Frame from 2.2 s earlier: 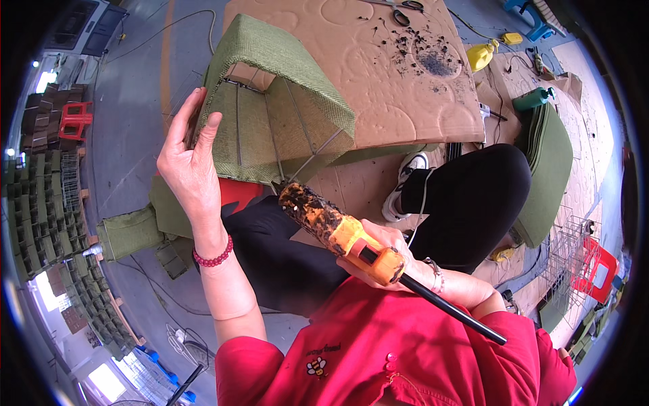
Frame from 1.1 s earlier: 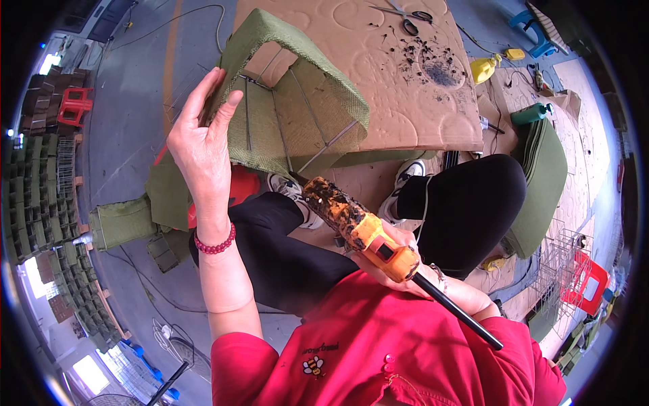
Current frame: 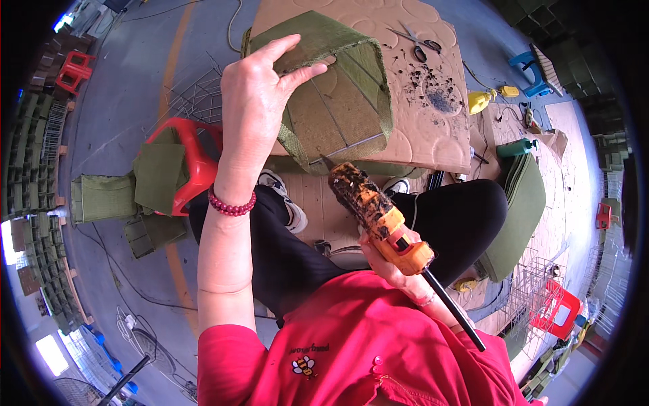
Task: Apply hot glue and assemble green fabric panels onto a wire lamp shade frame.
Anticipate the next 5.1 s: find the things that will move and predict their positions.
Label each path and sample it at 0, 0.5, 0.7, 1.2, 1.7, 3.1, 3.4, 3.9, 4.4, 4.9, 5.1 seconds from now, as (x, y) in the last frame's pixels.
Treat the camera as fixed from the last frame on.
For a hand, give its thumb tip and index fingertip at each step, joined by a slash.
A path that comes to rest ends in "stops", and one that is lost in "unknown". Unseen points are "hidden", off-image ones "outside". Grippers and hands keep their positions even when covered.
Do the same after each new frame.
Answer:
green fabric-covered wire frame: (322, 89) (325, 88) (325, 85) (325, 85) (325, 84) (331, 89) (334, 90) (333, 90) (343, 86) (356, 84) (355, 82)
orange hot glue gun: (378, 216) (381, 214) (394, 209) (390, 210) (399, 206) (406, 201) (410, 200) (416, 200) (423, 198) (424, 198) (430, 197)
left hand: (317, 67)/(291, 40) (328, 58)/(299, 31) (327, 57)/(297, 32) (329, 56)/(298, 32) (329, 52)/(299, 30) (338, 63)/(316, 33) (342, 67)/(321, 35) (344, 65)/(321, 35) (363, 56)/(339, 33) (392, 59)/(360, 41) (405, 63)/(367, 45)
right hand: (361, 246)/(364, 233) (360, 247)/(367, 229) (364, 243)/(371, 226) (364, 242)/(370, 227) (379, 234)/(379, 226) (385, 233)/(385, 225) (388, 233)/(389, 225) (391, 234)/(394, 221) (400, 230)/(403, 219) (398, 230)/(401, 220) (405, 227)/(409, 216)

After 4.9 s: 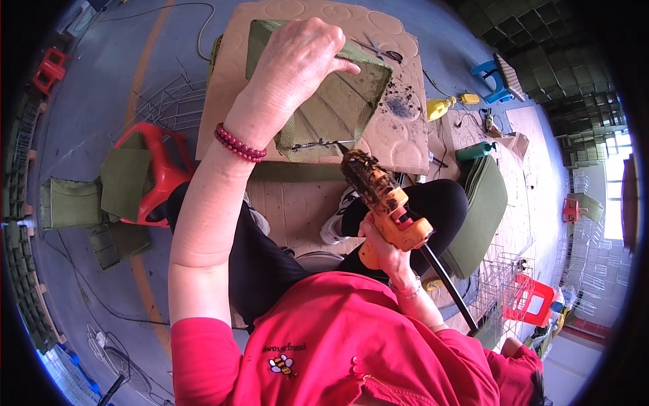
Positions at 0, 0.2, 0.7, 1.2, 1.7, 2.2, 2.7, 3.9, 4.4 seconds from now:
orange hot glue gun: (384, 198) (390, 196) (396, 199) (394, 199) (389, 201) (391, 199) (392, 201) (397, 198) (400, 197)
left hand: (355, 67)/(326, 49) (366, 69)/(332, 53) (381, 72)/(355, 53) (379, 75)/(355, 55) (366, 70)/(345, 48) (372, 72)/(343, 52) (368, 74)/(348, 48) (396, 95)/(397, 71) (395, 94)/(393, 70)
right hand: (360, 229)/(363, 219) (367, 226)/(370, 216) (373, 227)/(374, 216) (373, 222)/(374, 216) (367, 230)/(367, 225) (365, 227)/(366, 219) (366, 228)/(368, 219) (374, 222)/(384, 210) (375, 220)/(387, 206)

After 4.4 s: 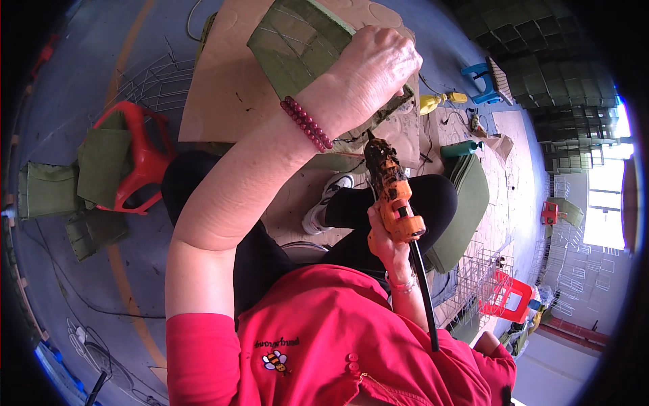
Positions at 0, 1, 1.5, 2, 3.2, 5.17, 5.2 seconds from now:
green fabric-covered wire frame: (327, 67) (325, 67) (326, 65) (325, 65) (325, 68) (294, 65) (294, 65)
orange hot glue gun: (392, 189) (393, 186) (392, 183) (394, 186) (391, 188) (386, 106) (392, 104)
left hand: (400, 84)/(401, 60) (399, 81)/(398, 57) (400, 80)/(401, 55) (396, 73)/(396, 52) (397, 73)/(394, 44) (306, 3)/(294, 3) (307, 0)/(297, 1)
right hand: (366, 211)/(378, 197) (366, 209)/(380, 197) (366, 205)/(381, 192) (367, 208)/(381, 197) (366, 211)/(379, 200) (392, 118)/(394, 120) (392, 121)/(394, 119)

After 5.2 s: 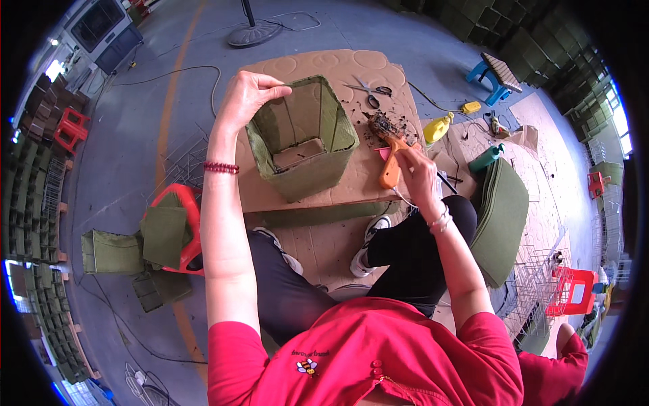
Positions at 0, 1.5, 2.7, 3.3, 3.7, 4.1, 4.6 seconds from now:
left hand: (288, 87)/(283, 88) (300, 154)/(310, 111) (267, 168)/(284, 123) (245, 174)/(237, 162) (319, 210)/(326, 199) (346, 239)/(355, 224) (341, 236)/(347, 223)
right hand: (397, 161)/(399, 158) (328, 153)/(325, 149) (297, 179)/(296, 167) (397, 162)/(407, 163) (387, 161)/(393, 161) (457, 137)/(457, 148) (445, 126)/(443, 134)

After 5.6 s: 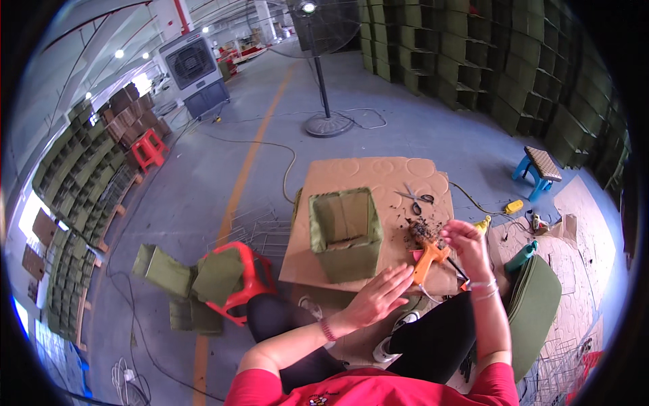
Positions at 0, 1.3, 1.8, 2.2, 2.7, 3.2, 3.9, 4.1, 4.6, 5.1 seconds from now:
green fabric-covered wire frame: (346, 233) (346, 233) (351, 234) (338, 235) (337, 231) (341, 228) (341, 232) (340, 233) (340, 251) (352, 252)
left hand: (403, 303)/(408, 278) (315, 206)/(306, 192) (319, 194)/(319, 184) (321, 243)/(320, 235) (334, 267)/(341, 248) (334, 266)/(344, 243) (339, 263)/(349, 243) (336, 263)/(347, 242) (343, 277)/(354, 258) (353, 280)/(369, 257)
right hand: (451, 233)/(446, 223) (381, 263)/(387, 254) (389, 263)/(384, 251) (360, 270)/(352, 246) (380, 253)/(373, 237) (394, 250)/(384, 239) (396, 250)/(383, 236) (378, 265)/(364, 245) (357, 285)/(365, 278) (383, 262)/(391, 258)

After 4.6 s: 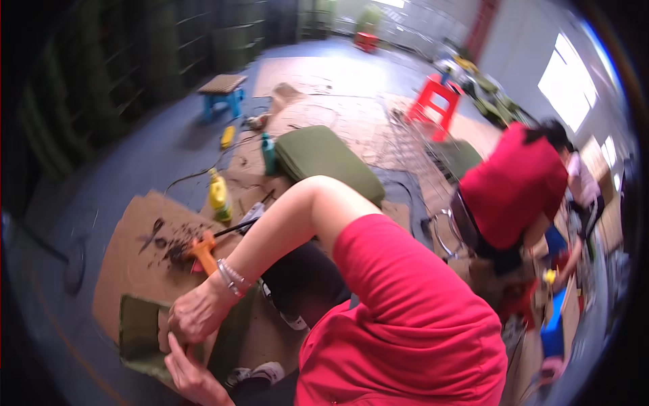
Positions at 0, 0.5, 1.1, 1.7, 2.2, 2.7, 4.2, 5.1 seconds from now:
green fabric-covered wire frame: (157, 340) (163, 328) (168, 325) (147, 312) (156, 326) (148, 326) (133, 321) (136, 322)
left hand: (186, 348)/(168, 331) (193, 340)/(170, 318) (211, 336)/(191, 310) (163, 338)/(138, 317) (181, 363)/(165, 335) (169, 344)/(145, 323) (157, 319)/(140, 296) (145, 318)/(132, 299)
right hand: (199, 338)/(193, 328) (188, 300)/(189, 290) (191, 295)/(202, 276) (191, 298)/(167, 298) (192, 303)/(186, 303) (202, 330)/(177, 324) (160, 315)/(159, 309) (161, 316)/(156, 310)

